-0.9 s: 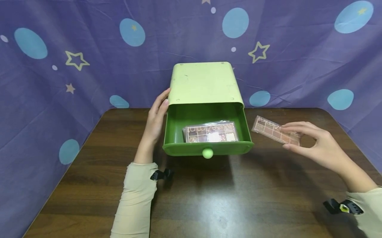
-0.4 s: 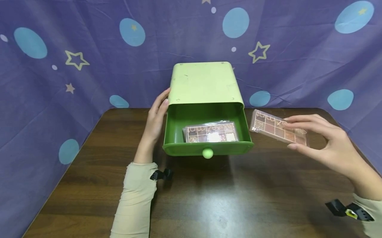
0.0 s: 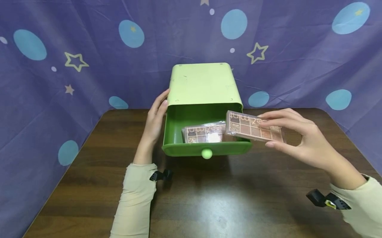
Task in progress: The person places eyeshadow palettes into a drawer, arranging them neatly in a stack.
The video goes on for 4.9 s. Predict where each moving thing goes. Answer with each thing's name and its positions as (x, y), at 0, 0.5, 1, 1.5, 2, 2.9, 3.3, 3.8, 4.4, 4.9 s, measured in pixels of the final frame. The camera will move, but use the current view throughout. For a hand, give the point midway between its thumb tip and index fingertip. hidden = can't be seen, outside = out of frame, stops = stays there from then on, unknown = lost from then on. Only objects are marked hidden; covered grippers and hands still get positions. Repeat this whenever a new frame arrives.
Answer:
pink-brown eyeshadow palette: (254, 128) (225, 127) (214, 129) (212, 131) (213, 132) (213, 132) (213, 132) (213, 128) (211, 117) (210, 109)
green drawer with round knob: (206, 133) (206, 133) (206, 133) (206, 133) (206, 133) (206, 133) (206, 133) (206, 131) (205, 125) (204, 118)
right hand: (258, 135) (229, 131) (216, 132) (216, 132) (228, 125) (203, 158) (202, 157) (201, 153) (199, 139) (198, 128)

